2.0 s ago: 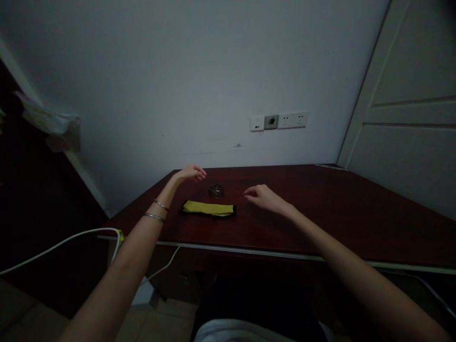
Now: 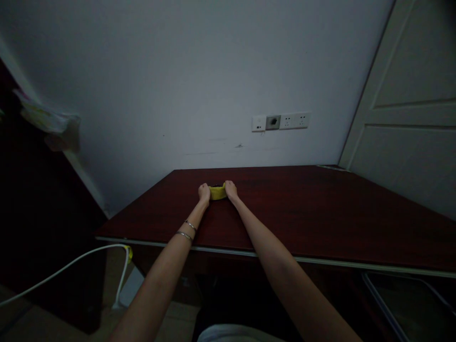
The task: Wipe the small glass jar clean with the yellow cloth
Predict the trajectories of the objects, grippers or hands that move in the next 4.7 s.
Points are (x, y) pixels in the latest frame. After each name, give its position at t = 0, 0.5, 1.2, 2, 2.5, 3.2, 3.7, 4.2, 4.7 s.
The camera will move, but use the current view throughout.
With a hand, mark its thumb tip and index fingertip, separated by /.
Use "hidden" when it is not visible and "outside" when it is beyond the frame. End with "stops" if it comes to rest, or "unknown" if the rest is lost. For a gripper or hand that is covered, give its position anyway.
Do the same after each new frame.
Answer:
yellow cloth with black backing: (218, 193) (220, 192) (250, 188) (253, 194) (254, 196) (250, 194) (250, 186) (256, 181) (256, 183)
small round glass jar: (218, 186) (220, 186) (250, 181) (253, 188) (252, 189) stops
right hand: (227, 181)/(223, 182) (225, 178)/(223, 182) (256, 175)/(251, 177) (259, 183)/(255, 183) (260, 183)/(257, 184) (260, 196)/(257, 194) (251, 185)/(252, 185) (254, 185)/(251, 186) (260, 185)/(250, 181)

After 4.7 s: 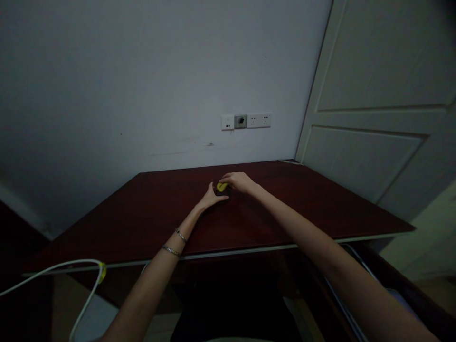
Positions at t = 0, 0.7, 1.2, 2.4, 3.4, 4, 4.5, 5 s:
yellow cloth with black backing: (222, 186) (224, 186) (224, 193) (232, 174) (220, 177) (220, 190) stops
left hand: (228, 198)/(217, 183) (226, 200)/(220, 189) (226, 200)/(220, 189) (227, 200)/(217, 185) (214, 179)/(220, 175) (215, 192)/(222, 193) (222, 193)/(224, 194) (222, 190)/(224, 190)
right hand: (229, 185)/(220, 183) (234, 194)/(223, 197) (228, 197)/(223, 196) (235, 176)/(232, 174) (226, 197)/(229, 177) (223, 203)/(225, 186) stops

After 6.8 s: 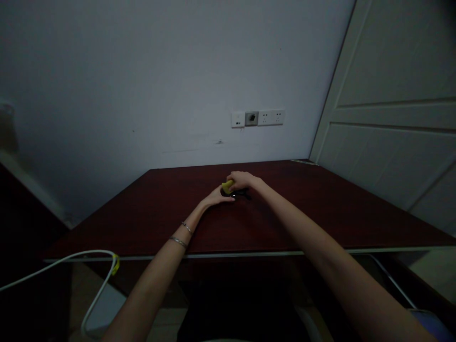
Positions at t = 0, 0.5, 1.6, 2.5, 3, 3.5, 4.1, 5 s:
yellow cloth with black backing: (229, 186) (228, 187) (228, 188) (232, 187) (242, 195) (233, 188) (234, 169) (226, 187)
left hand: (234, 200)/(232, 186) (233, 199)/(232, 189) (234, 200)/(231, 190) (234, 201)/(232, 189) (235, 200)/(232, 189) (235, 201)/(232, 190) (220, 175)/(220, 172) (228, 183)/(235, 185)
right hand: (230, 191)/(229, 184) (231, 186)/(229, 178) (234, 188)/(226, 185) (239, 193)/(234, 196) (232, 196)/(233, 194) (235, 185)/(234, 187) (238, 175)/(233, 166) (233, 203)/(234, 180)

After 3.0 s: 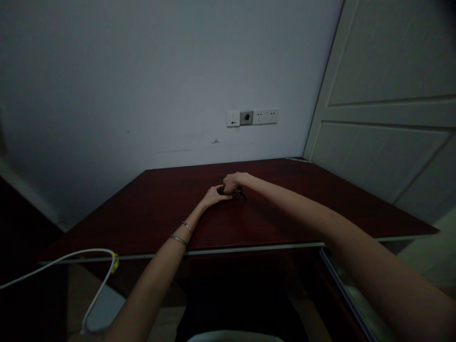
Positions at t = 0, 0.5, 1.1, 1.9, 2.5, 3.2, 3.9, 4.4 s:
yellow cloth with black backing: (237, 193) (229, 186) (229, 168) (222, 186) (229, 187) (227, 187) (226, 187) (223, 187)
small round glass jar: (223, 191) (224, 192) (228, 193) (232, 192) stops
left hand: (231, 198)/(228, 188) (231, 198)/(228, 189) (215, 173)/(216, 171) (224, 182)/(231, 183) (229, 192)/(231, 188) (227, 190)/(227, 186) (227, 190)/(227, 185) (226, 190)/(223, 189)
right hand: (228, 194)/(229, 192) (230, 183)/(230, 185) (234, 173)/(228, 165) (229, 200)/(230, 179) (230, 200)/(231, 185) stops

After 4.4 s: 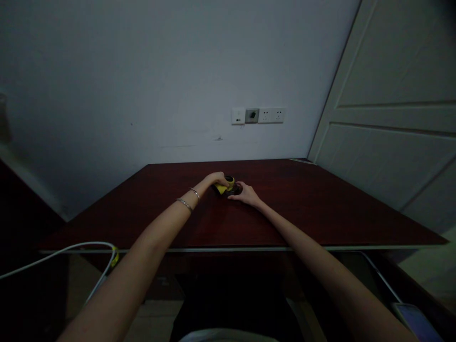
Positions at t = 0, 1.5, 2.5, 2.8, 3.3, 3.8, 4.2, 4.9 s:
yellow cloth with black backing: (225, 185) (237, 176) (237, 183) (237, 185) (232, 188) (228, 189) (238, 180) (225, 184)
small round glass jar: (236, 190) (230, 188) (229, 188) stops
left hand: (227, 188)/(224, 187) (234, 197)/(229, 183) stops
right hand: (230, 198)/(235, 183) (240, 180)/(233, 173) unknown

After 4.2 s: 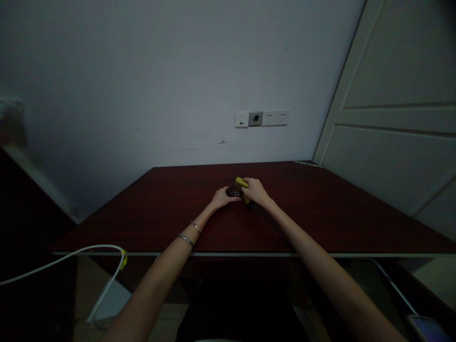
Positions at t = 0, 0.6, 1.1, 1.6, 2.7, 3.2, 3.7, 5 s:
yellow cloth with black backing: (242, 184) (230, 188) (233, 192) (240, 191) hidden (232, 189) (237, 174) (235, 185)
right hand: (243, 188)/(239, 182) (234, 191)/(228, 186) (238, 194)/(230, 191) (245, 192)/(237, 192) unknown

